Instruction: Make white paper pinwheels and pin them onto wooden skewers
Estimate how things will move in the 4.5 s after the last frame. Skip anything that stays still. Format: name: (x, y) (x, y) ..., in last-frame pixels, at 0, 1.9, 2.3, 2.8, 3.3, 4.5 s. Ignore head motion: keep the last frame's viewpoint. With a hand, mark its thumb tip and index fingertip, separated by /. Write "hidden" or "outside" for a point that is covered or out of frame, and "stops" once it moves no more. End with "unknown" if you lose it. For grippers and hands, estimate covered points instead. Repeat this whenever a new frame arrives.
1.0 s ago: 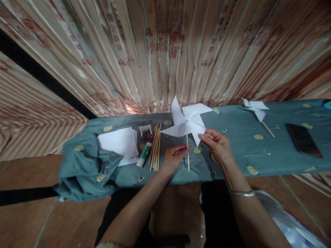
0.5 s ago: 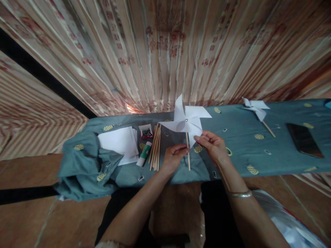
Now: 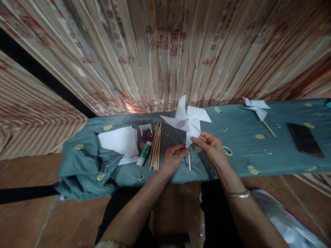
white paper pinwheel on a wooden skewer: (187, 122) (195, 126) (194, 125) (190, 122) (187, 120) (184, 119)
left hand: (195, 150)/(191, 148) (198, 158)/(193, 155) (197, 158)/(193, 154) (194, 154)/(190, 151) (193, 152)/(189, 149) (192, 151)/(188, 147)
right hand: (191, 138)/(195, 140) (228, 121)/(224, 122) (217, 126)/(221, 126) (212, 128)/(215, 128) (206, 131)/(209, 132) (192, 140)/(194, 142)

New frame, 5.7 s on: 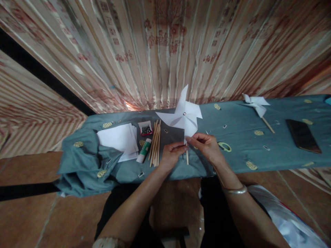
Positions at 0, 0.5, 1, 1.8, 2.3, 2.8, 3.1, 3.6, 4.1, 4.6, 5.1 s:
white paper pinwheel on a wooden skewer: (185, 116) (197, 124) (197, 124) (191, 121) (187, 119) stops
left hand: (192, 148)/(187, 145) (197, 157)/(193, 154) (198, 158)/(194, 155) (195, 153)/(191, 150) (194, 152)/(190, 149) stops
right hand: (186, 140)/(191, 145) (222, 119)/(219, 121) (213, 126)/(217, 124) (207, 127)/(212, 129) (202, 130)/(205, 131) (197, 132)/(201, 133) (197, 132)/(200, 133) (198, 133)/(200, 134) (197, 133)/(200, 135) (192, 136)/(195, 139) (215, 125)/(215, 132)

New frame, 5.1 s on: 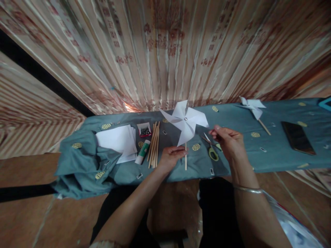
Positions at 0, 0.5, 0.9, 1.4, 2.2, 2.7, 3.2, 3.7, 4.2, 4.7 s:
white paper pinwheel on a wooden skewer: (186, 121) (192, 124) (187, 122) (183, 120) (182, 119) (184, 122) (187, 129) (182, 127) (179, 124) (177, 123)
left hand: (191, 152)/(187, 150) (194, 158)/(191, 155) (192, 155)/(188, 151) (190, 151)/(187, 148) (190, 150)/(185, 147) (189, 156)/(185, 153) (187, 164)/(185, 160) (185, 160)/(183, 157) (184, 156)/(180, 153) (184, 154)/(180, 151)
right hand: (213, 127)/(213, 134) (210, 127)/(212, 127) (204, 129)/(206, 130) (194, 134)/(197, 135) (186, 138)/(189, 141) (206, 124)/(206, 126) (203, 126)/(204, 127) (201, 129)/(202, 129) (195, 131)/(197, 132) (191, 134)/(193, 136)

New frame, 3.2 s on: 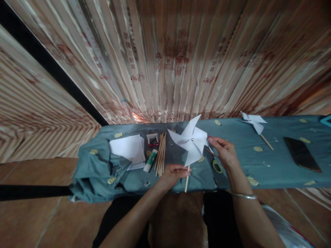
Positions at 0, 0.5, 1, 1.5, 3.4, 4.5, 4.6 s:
white paper pinwheel on a wooden skewer: (192, 141) (188, 139) (185, 136) (184, 135) (186, 134) (197, 132) (199, 132)
left hand: (193, 173)/(191, 170) (191, 169)/(189, 167) (190, 166)/(186, 163) (190, 164)/(186, 162) (192, 165)/(187, 162) (202, 164)/(198, 161) (203, 165)/(199, 161)
right hand: (208, 139)/(208, 140) (205, 141)/(207, 142) (200, 144)/(202, 144) (196, 146)/(198, 147) (186, 153)/(189, 157) (195, 156)/(197, 157) (197, 155)/(198, 156)

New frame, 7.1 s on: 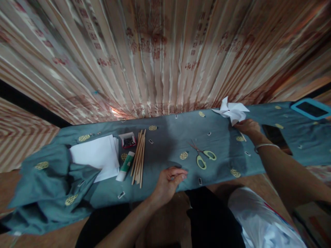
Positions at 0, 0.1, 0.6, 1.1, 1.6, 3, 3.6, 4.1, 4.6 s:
square sheet of white paper: (96, 154) (96, 154) (96, 154) (96, 154) (96, 154) (92, 154) (91, 154) (87, 155) (99, 137)
left hand: (186, 176)/(189, 175) (186, 176)/(189, 175) (186, 176)/(188, 176) (187, 178)/(189, 176) (182, 185)/(186, 182) (111, 166)/(116, 165) (109, 165)/(110, 167) (97, 166)/(101, 163) (95, 174)/(103, 166)

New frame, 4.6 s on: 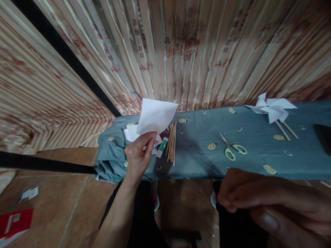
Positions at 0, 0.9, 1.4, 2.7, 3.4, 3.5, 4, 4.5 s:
square sheet of white paper: (156, 117) (201, 146) (203, 148) (200, 146) (199, 146) (200, 146) (199, 145) (201, 147)
left hand: (156, 139)/(158, 136) (205, 162)/(207, 158) (191, 156)/(193, 151) unknown

